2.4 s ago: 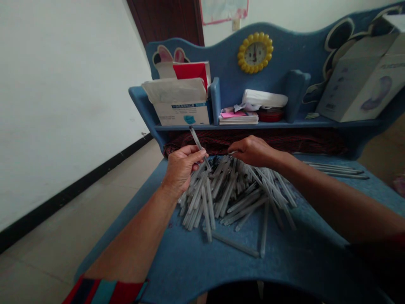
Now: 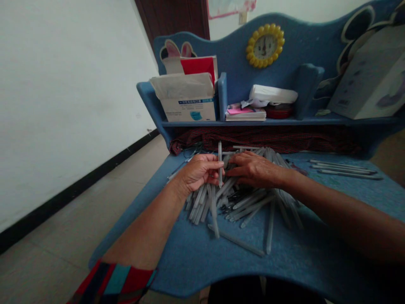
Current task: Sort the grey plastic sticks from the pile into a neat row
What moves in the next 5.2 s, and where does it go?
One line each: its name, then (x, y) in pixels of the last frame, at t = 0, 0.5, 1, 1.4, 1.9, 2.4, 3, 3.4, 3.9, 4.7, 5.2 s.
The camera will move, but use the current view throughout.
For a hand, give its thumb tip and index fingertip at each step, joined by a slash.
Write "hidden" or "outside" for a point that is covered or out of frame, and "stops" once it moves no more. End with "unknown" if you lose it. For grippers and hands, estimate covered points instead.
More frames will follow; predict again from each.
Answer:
grey plastic stick (pen barrel): (220, 164) (219, 163) (218, 164) (219, 163) (218, 163) (218, 162) (215, 158) (217, 157) (219, 154) (222, 158) (220, 158)
left hand: (226, 166)/(223, 165) (226, 166)/(222, 166) (224, 166)/(222, 166) (226, 167)/(224, 167) (225, 165)/(222, 165) (225, 164)/(222, 165) (222, 159)/(218, 160) (222, 158)/(220, 159) (223, 155)/(221, 155) (225, 158)/(223, 157) (224, 160)/(222, 156)
right hand: (238, 183)/(227, 177) (236, 172)/(229, 170) (238, 177)/(227, 171) (241, 178)/(239, 177) (232, 202)/(235, 206) (225, 201)/(226, 201) (228, 199)/(229, 197) (242, 189)/(241, 187) (241, 180)/(243, 181) (239, 176)/(241, 175) (239, 172)/(241, 172)

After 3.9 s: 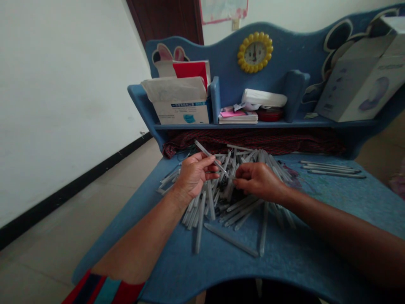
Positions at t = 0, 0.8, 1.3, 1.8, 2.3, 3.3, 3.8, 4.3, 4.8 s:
grey plastic stick (pen barrel): (211, 158) (214, 161) (213, 161) (214, 162) (217, 165) (236, 164) (274, 169) (308, 173) (338, 176)
left hand: (217, 158)/(215, 159) (219, 161)/(216, 160) (218, 164)/(215, 160) (221, 165)/(218, 163) (225, 168)/(221, 167) (231, 157)/(225, 177) (233, 170)/(228, 177) (235, 179)/(230, 184) (236, 181)/(231, 185)
right hand: (235, 183)/(237, 183) (232, 179)/(235, 177) (232, 174)/(234, 175) (233, 173)/(236, 174) (235, 174)/(239, 175) (237, 175)/(226, 175) (332, 171)/(325, 176) (313, 178)/(311, 179) (246, 204)/(244, 207)

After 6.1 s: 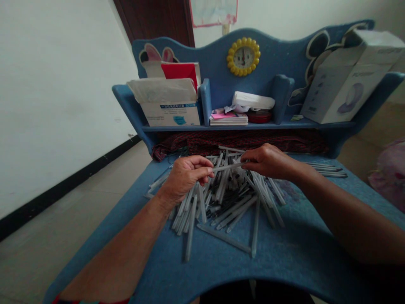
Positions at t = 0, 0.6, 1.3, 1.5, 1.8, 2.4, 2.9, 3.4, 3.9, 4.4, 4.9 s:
grey plastic stick (pen barrel): (227, 167) (210, 166) (210, 167) (211, 167) (215, 169) (221, 170) (219, 171) (219, 173) (220, 174) (227, 180) (228, 174)
thin black pen refill: hidden hidden hidden hidden (231, 212) (234, 199) (250, 171) (248, 166) (246, 168) hidden hidden
grey plastic stick (pen barrel): (237, 212) (237, 212) (243, 226) (247, 248) (247, 248) hidden hidden hidden hidden hidden hidden
left hand: (214, 170)/(213, 168) (211, 171)/(211, 172) (211, 171)/(212, 171) (211, 172)/(213, 172) (214, 174)/(215, 172) (220, 176)/(220, 174) (218, 175)/(221, 174) (218, 176)/(221, 175) (219, 178)/(221, 177) (225, 183)/(229, 182) (224, 180)/(227, 179)
right hand: (244, 166)/(242, 166) (235, 171)/(235, 167) (238, 196)/(238, 201) (237, 191)/(237, 195) (252, 212)/(251, 219) (252, 195)/(253, 198) (269, 168)/(267, 172) (272, 164)/(270, 166) (272, 166)/(267, 170) (255, 175)/(254, 180) (254, 165)/(248, 164)

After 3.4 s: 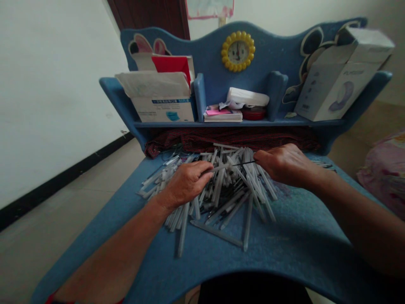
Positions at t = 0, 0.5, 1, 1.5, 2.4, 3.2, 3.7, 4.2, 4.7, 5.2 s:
grey plastic stick (pen barrel): (212, 171) (213, 171) (220, 177) (221, 171) (218, 170) (220, 170) (221, 171) (222, 172) (223, 173) (224, 178)
left hand: (211, 174)/(214, 173) (212, 175)/(214, 174) (218, 180)/(222, 179) (217, 177)/(220, 176) (216, 176)/(219, 175) (217, 177)/(219, 175) (219, 179)/(221, 177) (223, 180)/(222, 178) (224, 181)/(222, 179) (223, 185)/(223, 184)
right hand: (265, 161)/(262, 164) (264, 163)/(260, 167) (247, 172)/(246, 177) (246, 162)/(241, 161) (238, 187)/(236, 190) (242, 161)/(238, 159) (238, 162)/(234, 161) (238, 162)/(234, 161) (239, 163)/(235, 162) (242, 172)/(240, 172)

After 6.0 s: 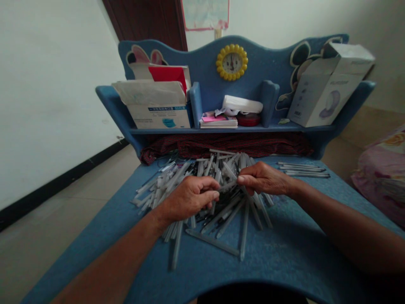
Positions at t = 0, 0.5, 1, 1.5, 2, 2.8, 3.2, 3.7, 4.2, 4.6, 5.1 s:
grey plastic stick (pen barrel): (220, 188) (220, 186) (221, 186) (220, 186) (219, 187) (219, 182) (225, 187) (238, 161) (239, 162) (239, 163) (237, 166)
left hand: (218, 196)/(220, 195) (218, 194)/(220, 194) (219, 193)/(220, 193) (218, 193)/(219, 192) (218, 195)/(220, 193) (212, 176)/(213, 188) (221, 193)/(220, 189) (229, 208)/(230, 214) (227, 213)/(223, 218) (227, 213)/(223, 216) (217, 187)/(214, 188)
right hand: (238, 183)/(248, 193) (237, 182)/(239, 184) (236, 179)/(244, 186) (234, 177)/(242, 186) (232, 182)/(238, 186) (238, 170)/(249, 181) (235, 187)/(235, 184) (247, 169)/(246, 171) (245, 169)/(246, 172) (244, 170)/(246, 173) (243, 172)/(244, 174)

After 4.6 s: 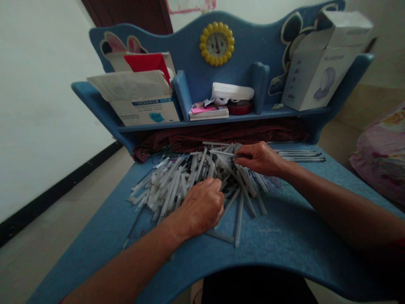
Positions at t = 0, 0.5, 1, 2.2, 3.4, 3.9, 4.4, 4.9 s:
grey plastic stick (pen barrel): (229, 154) (228, 158) (220, 164) (210, 171) (302, 160) (302, 164) stops
left hand: (221, 205)/(217, 208) (208, 180)/(206, 181) (200, 170)/(200, 170) (197, 168)/(195, 170) (211, 179)/(210, 178) (212, 184)/(213, 184) (215, 189)/(217, 190) (218, 192)/(219, 191)
right hand: (236, 161)/(238, 164) (235, 163)/(236, 165) (234, 167)/(236, 170) (224, 176)/(234, 182) (303, 162)/(305, 166) (282, 175)/(283, 178) outside outside

